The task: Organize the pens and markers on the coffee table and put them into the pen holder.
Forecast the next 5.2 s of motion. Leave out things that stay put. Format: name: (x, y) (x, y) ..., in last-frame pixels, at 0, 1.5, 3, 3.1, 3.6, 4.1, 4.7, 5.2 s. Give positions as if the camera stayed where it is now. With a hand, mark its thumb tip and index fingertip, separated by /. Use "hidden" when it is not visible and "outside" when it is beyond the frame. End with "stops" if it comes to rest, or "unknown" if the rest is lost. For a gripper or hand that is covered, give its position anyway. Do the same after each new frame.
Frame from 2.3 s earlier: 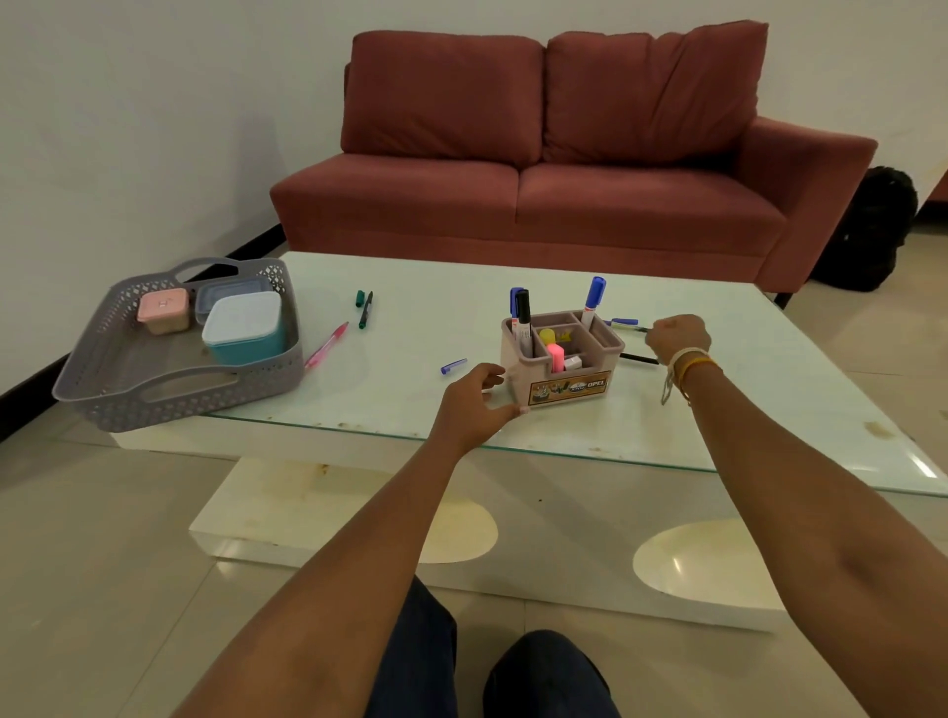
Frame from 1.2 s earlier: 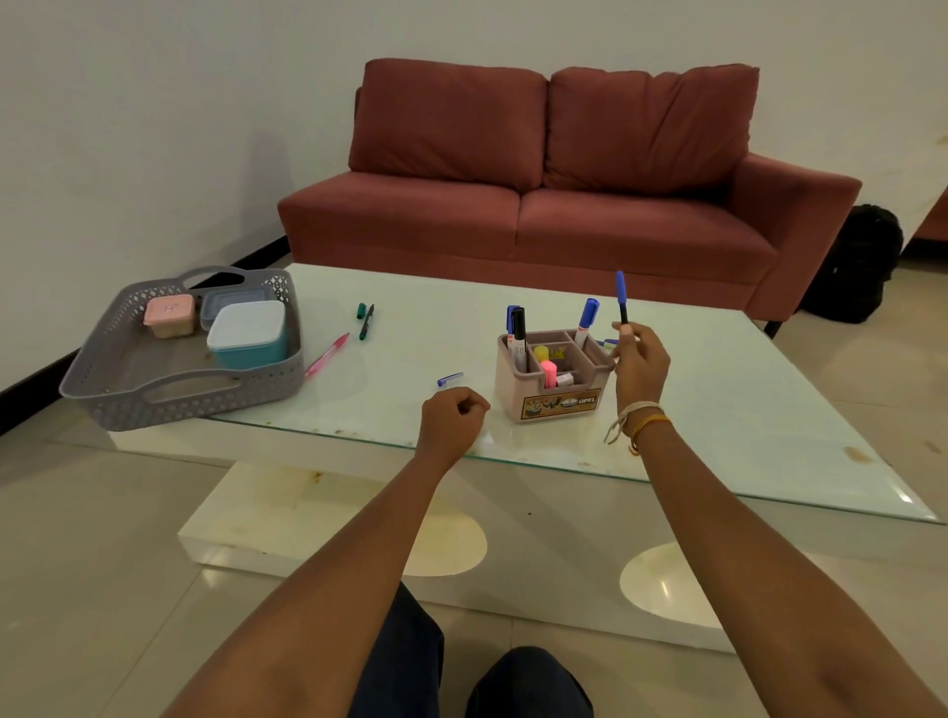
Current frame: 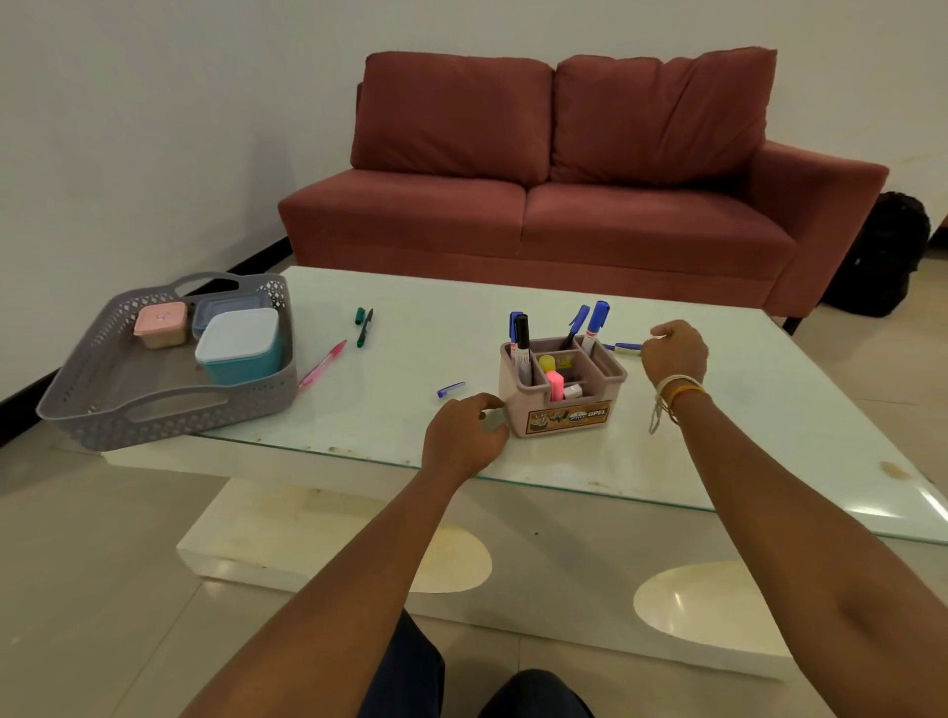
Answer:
beige pen with blue cap: (634, 348) (432, 315) (391, 374) (397, 375) (555, 253) (535, 318) (528, 312) (528, 312)
clear pen cap with blue clip: (450, 389) (450, 389) (450, 389) (450, 389) (450, 389) (450, 389) (434, 368) (421, 352)
pink pen: (321, 364) (321, 364) (321, 364) (321, 364) (321, 364) (321, 364) (321, 364) (338, 346)
left hand: (505, 421)/(501, 399) (422, 352)/(433, 360) (373, 361)/(382, 351) (384, 361)/(395, 350) (471, 407)/(457, 375) (397, 410)/(405, 393) (358, 400)/(369, 380) (346, 373)/(344, 347)
right hand: (658, 344)/(656, 334) (429, 345)/(418, 338) (412, 379)/(398, 406) (417, 384)/(402, 406) (547, 277)/(536, 266) (551, 330)/(551, 305) (445, 392)/(429, 384) (430, 356)/(428, 353)

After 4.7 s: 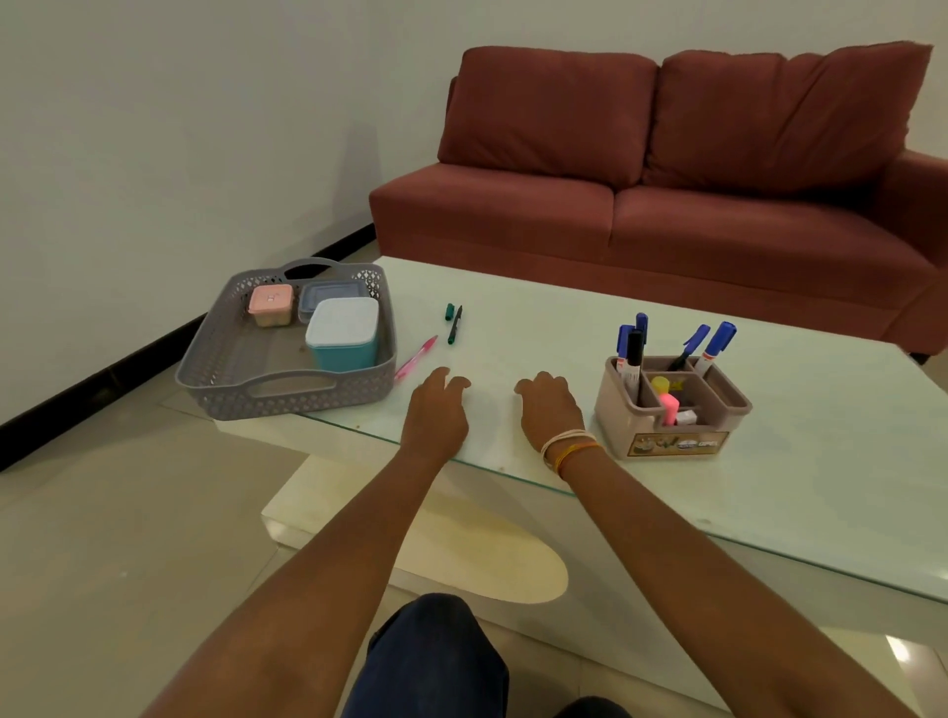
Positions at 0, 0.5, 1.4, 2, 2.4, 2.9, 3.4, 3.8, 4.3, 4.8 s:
green and black marker: (455, 324) (455, 324) (455, 324) hidden hidden hidden (532, 388) (507, 383) (508, 398) (502, 395)
green marker cap: (449, 311) (449, 311) (449, 311) (447, 305) (458, 321) (469, 345) (481, 372) (480, 378) (493, 392) (493, 390)
clear pen cap with blue clip: (530, 375) (516, 356) (516, 348) stops
pink pen: (415, 357) (434, 340) (430, 325) (420, 329) (423, 332) (428, 358) stops
left hand: (450, 398)/(460, 379) (438, 369)/(437, 342) (434, 361)/(422, 326) (432, 332)/(419, 337) (425, 332)/(418, 341) (478, 376)/(494, 360) (479, 385)/(484, 367) (473, 386)/(485, 371) (473, 398)/(494, 371) (480, 411)/(486, 361)
right hand: (539, 400)/(521, 389) (524, 361)/(521, 357) (512, 347)/(509, 340) (445, 311)/(459, 309) (471, 335)/(474, 332) (498, 384)/(500, 381) (521, 386)/(525, 390) (516, 385)/(516, 384) (512, 407)/(517, 377) (508, 389)/(511, 384)

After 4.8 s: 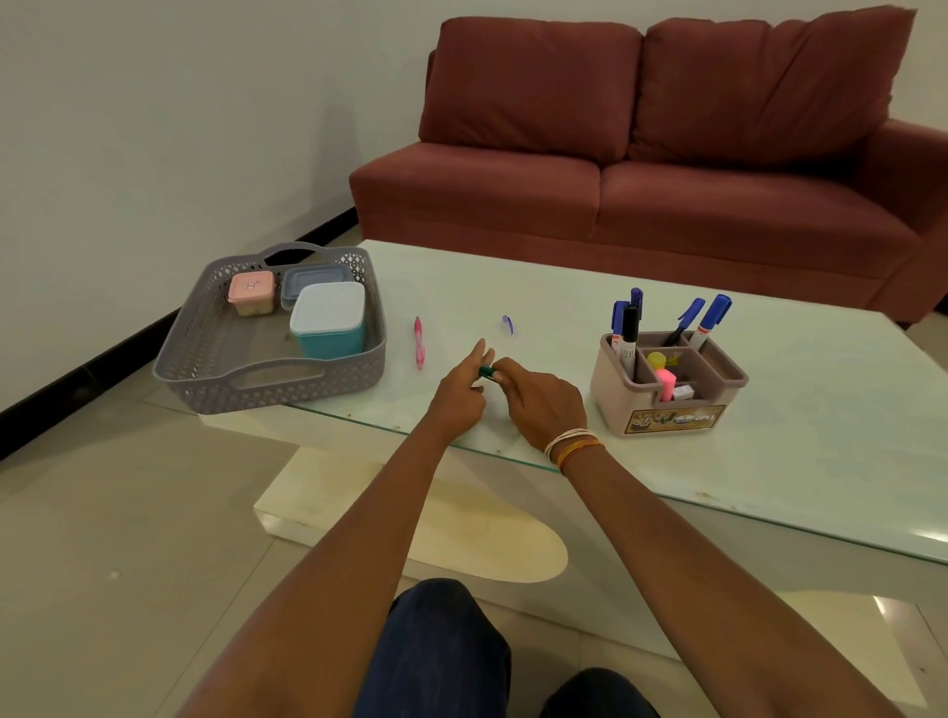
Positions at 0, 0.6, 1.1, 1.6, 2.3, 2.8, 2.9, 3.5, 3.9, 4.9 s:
pink-beige pen holder: (667, 388) (667, 388) (656, 390) (579, 376) (571, 370) (604, 366) stops
green and black marker: (496, 376) (590, 335) (708, 284) (615, 313) stops
green marker cap: (486, 372) (589, 320) (719, 255) (622, 306) stops
slim black pen: hidden hidden hidden (676, 367) (657, 338) (648, 324) (655, 325) (670, 329) (721, 359) (503, 412)
clear pen cap with blue clip: (507, 324) (507, 324) (507, 324) (507, 324) (507, 324) (507, 324) (507, 324) (517, 336) (497, 348) (436, 372)
left hand: (474, 394)/(477, 343) (496, 403)/(490, 350) (657, 412)/(623, 343) (573, 390)/(532, 332) (563, 399)/(518, 325) (538, 377)/(545, 351) (516, 358)/(521, 351) (513, 332)/(505, 355) (498, 358)/(510, 365) (456, 374)/(468, 376)
right hand: (501, 370)/(504, 365) (545, 320)/(549, 371) (722, 222)/(697, 259) (678, 273)/(663, 257) (650, 350)/(646, 347) (667, 350)/(659, 343) (668, 349)/(662, 342) (681, 352)/(676, 343) (721, 385)/(717, 367) (524, 416)/(507, 401)

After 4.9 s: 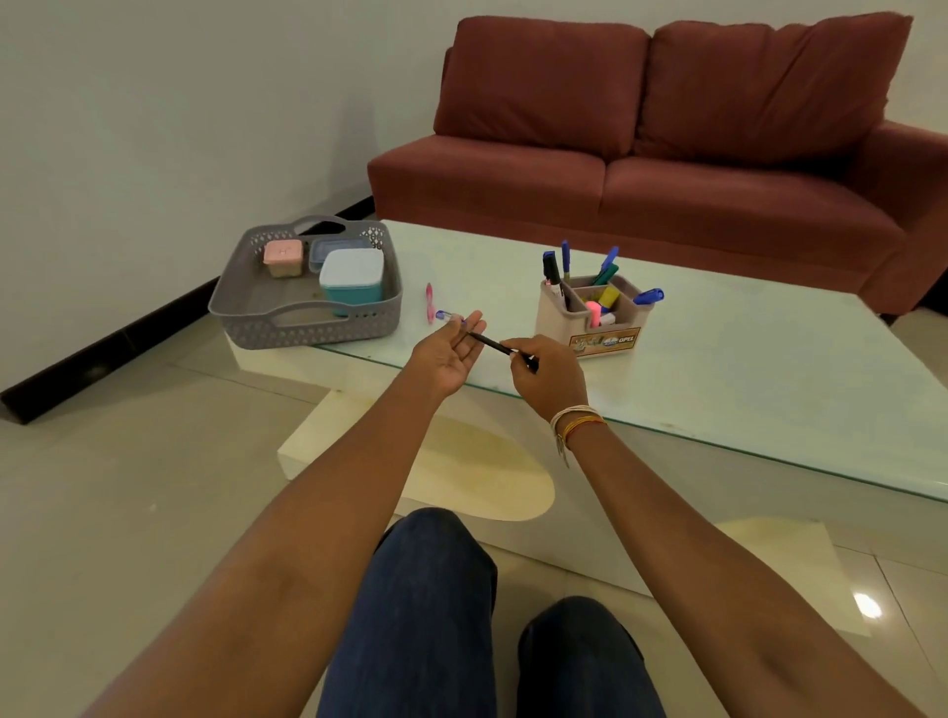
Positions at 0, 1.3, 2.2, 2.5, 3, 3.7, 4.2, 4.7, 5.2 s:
pink-beige pen holder: (592, 321) (592, 321) (592, 321) (592, 321) (592, 321) (592, 321) (594, 322) (567, 325) (472, 340)
slim black pen: (501, 348) (481, 327) (582, 252) (585, 247) hidden hidden (600, 242) stops
clear pen cap with blue clip: (446, 317) (468, 296) (589, 236) (593, 236) hidden hidden (607, 236) stops
pink pen: (430, 303) (430, 303) (430, 303) (431, 289) (474, 281) (611, 231) (567, 259) stops
left hand: (463, 319)/(473, 321) (487, 310)/(494, 313) (454, 321)/(455, 318) (443, 316)/(433, 296) (456, 306)/(449, 296) (563, 321)/(528, 291) (580, 339)/(537, 295) (554, 345)/(523, 307) (467, 369)/(429, 318)
right hand: (519, 354)/(505, 343) (489, 331)/(483, 332) (581, 271)/(587, 271) (587, 270)/(602, 268) (621, 263)/(636, 253) (597, 230)/(604, 246) (655, 256)/(651, 257) (635, 294)/(601, 305) (540, 311)/(515, 316)

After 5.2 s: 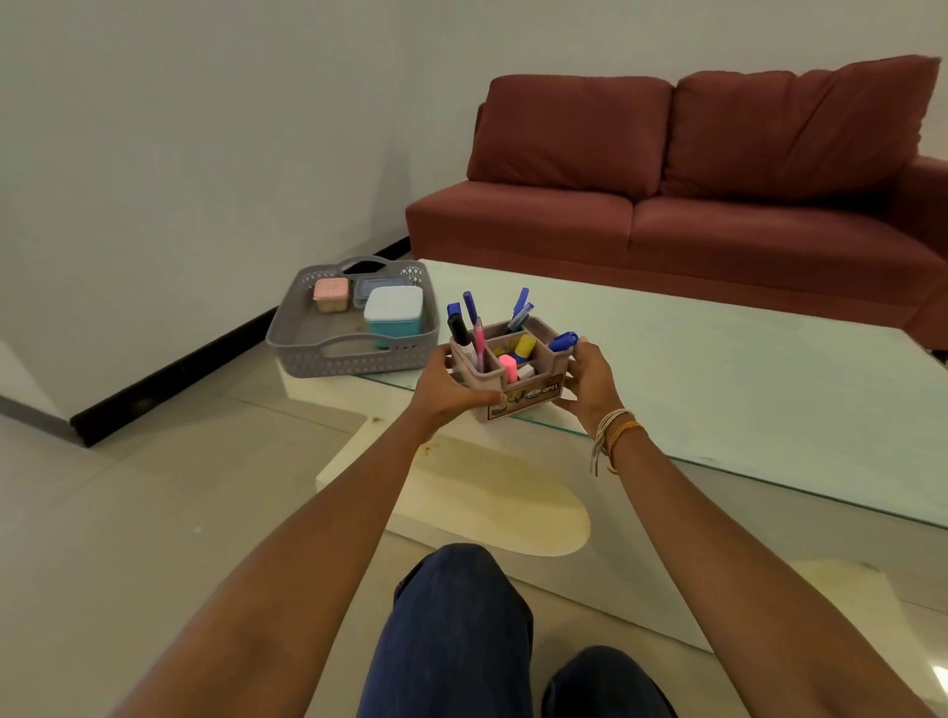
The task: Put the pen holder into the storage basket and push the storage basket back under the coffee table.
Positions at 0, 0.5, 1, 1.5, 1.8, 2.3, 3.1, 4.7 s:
pink-beige pen holder: (508, 372) (432, 290) (321, 283) (328, 295) (333, 316) stops
gray storage basket: (355, 320) (355, 320) (355, 320) (355, 320) (361, 315) (319, 346) (203, 450) (467, 496)
teal box with white lid: (394, 311) (385, 303) (372, 292) (380, 285) (364, 306) stops
left hand: (503, 399)/(467, 350) (422, 297)/(378, 262) (355, 287)/(289, 294) (353, 314)/(295, 310) (299, 328)/(281, 319) (222, 380)/(218, 377) (86, 542)/(93, 538) (412, 494)/(397, 492)
right hand: (575, 345)/(550, 349) (468, 252)/(464, 256) (372, 291)/(376, 290) (410, 319)/(420, 291) (421, 321)/(429, 316) (399, 369)/(390, 361) (305, 456)/(283, 433) (530, 511)/(533, 508)

